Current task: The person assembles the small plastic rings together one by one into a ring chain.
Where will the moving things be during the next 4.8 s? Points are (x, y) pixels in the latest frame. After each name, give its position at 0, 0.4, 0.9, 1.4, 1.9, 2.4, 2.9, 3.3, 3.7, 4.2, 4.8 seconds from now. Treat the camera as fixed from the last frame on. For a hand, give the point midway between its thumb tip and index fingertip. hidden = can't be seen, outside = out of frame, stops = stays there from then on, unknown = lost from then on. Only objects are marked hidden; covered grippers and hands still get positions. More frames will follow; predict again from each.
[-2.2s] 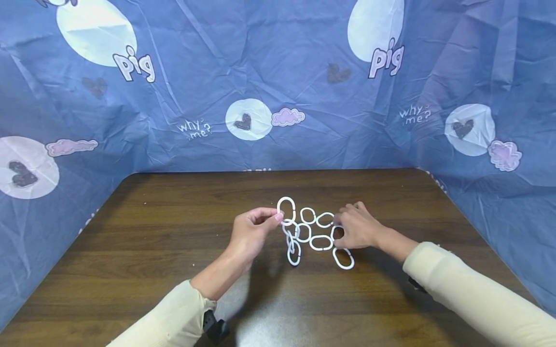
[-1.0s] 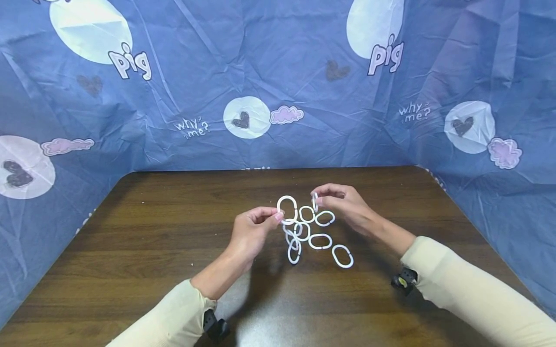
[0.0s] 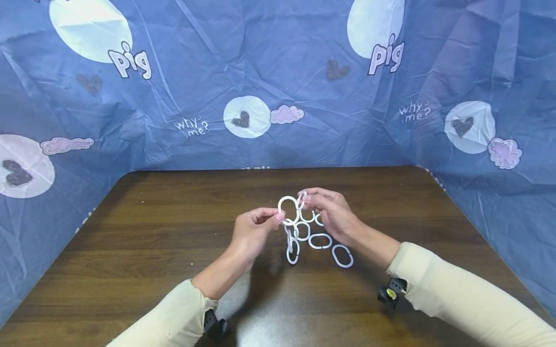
white plastic ring: (301, 200) (294, 203) (297, 198) (297, 196) (295, 201) (289, 209) (287, 209) stops
right hand: (298, 196) (291, 198) (292, 196) (292, 194) (289, 199) (285, 208) (282, 209) (298, 201) (313, 213) (325, 239) (328, 253)

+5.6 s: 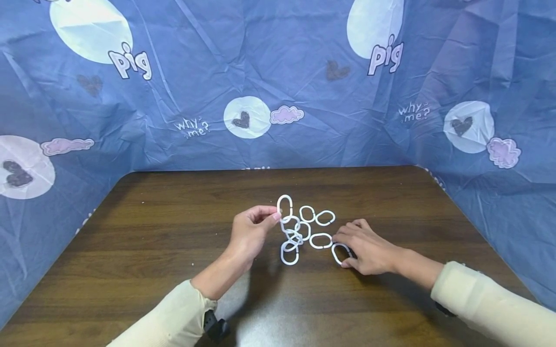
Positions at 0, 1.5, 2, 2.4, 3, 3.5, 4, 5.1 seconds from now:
white plastic ring: (285, 207) (290, 210) (291, 209) (290, 210) (288, 210) (287, 210) (288, 211) (288, 221)
white plastic ring: (342, 254) (333, 211) (318, 202) (308, 198) (303, 202) (300, 202) (296, 204) (296, 197)
right hand: (331, 250) (325, 206) (313, 197) (304, 195) (301, 197) (299, 196) (295, 198) (292, 196)

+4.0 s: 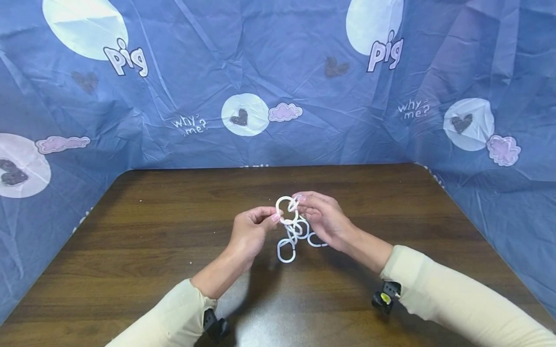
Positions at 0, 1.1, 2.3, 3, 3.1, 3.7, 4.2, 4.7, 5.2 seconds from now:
white plastic ring: (294, 203) (294, 196) (285, 208) stops
white plastic ring: (318, 239) (318, 239) (318, 239) (318, 239) (318, 239) (317, 238) (317, 239) (317, 237) (312, 212)
right hand: (293, 197) (290, 194) (281, 205) (305, 201) (307, 209) (308, 238) (311, 239) (314, 237) (306, 208)

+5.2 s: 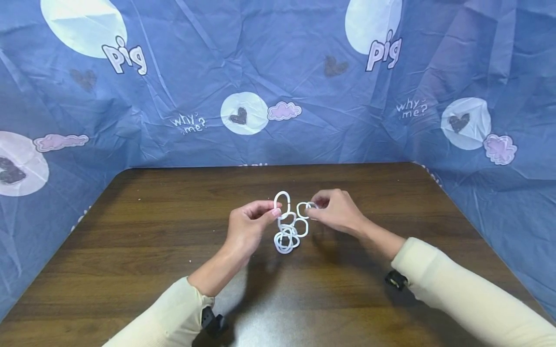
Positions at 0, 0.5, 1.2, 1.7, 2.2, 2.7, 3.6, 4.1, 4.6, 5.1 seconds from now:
white plastic ring: (282, 204) (284, 206) (284, 205) (287, 209) (286, 212) (288, 215) hidden hidden hidden hidden
white plastic ring: (311, 210) (310, 192) (301, 195) (296, 195) (296, 195) (294, 201) (289, 205) (285, 204) stops
right hand: (305, 207) (306, 186) (299, 192) (294, 192) (292, 193) (289, 199) (286, 200) (306, 194) (313, 204) (314, 216)

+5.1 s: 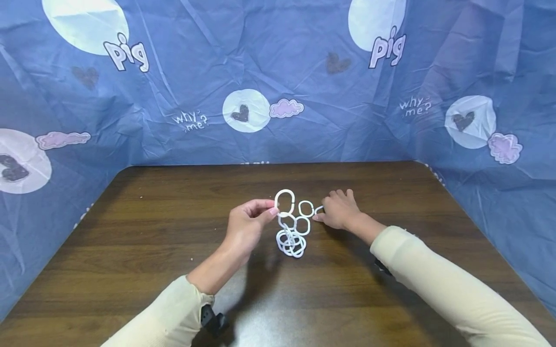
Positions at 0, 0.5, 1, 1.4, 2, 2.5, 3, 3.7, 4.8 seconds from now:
white plastic ring: (284, 202) (284, 203) (286, 202) (287, 203) (286, 202) (287, 200) (292, 204) (292, 212) hidden
white plastic ring: (322, 212) (322, 212) (326, 209) (322, 198) (313, 189) (305, 193) (299, 194) (301, 190) (289, 202)
right hand: (316, 215) (318, 213) (322, 210) (318, 195) (310, 187) (303, 190) (297, 193) (295, 191) (284, 204)

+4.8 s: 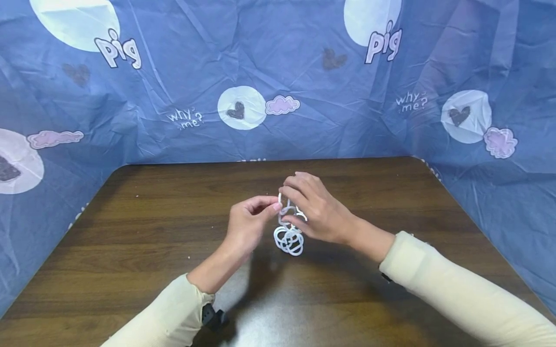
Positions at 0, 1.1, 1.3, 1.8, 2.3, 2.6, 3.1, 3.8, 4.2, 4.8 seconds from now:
white plastic ring: (303, 205) (303, 205) (303, 205) (303, 207) (304, 207) (303, 207) (307, 204) (309, 185) (304, 187) (296, 190)
right hand: (280, 202) (298, 201) (297, 203) (295, 205) (296, 205) (295, 205) (303, 203) (304, 181) (301, 182) (294, 186)

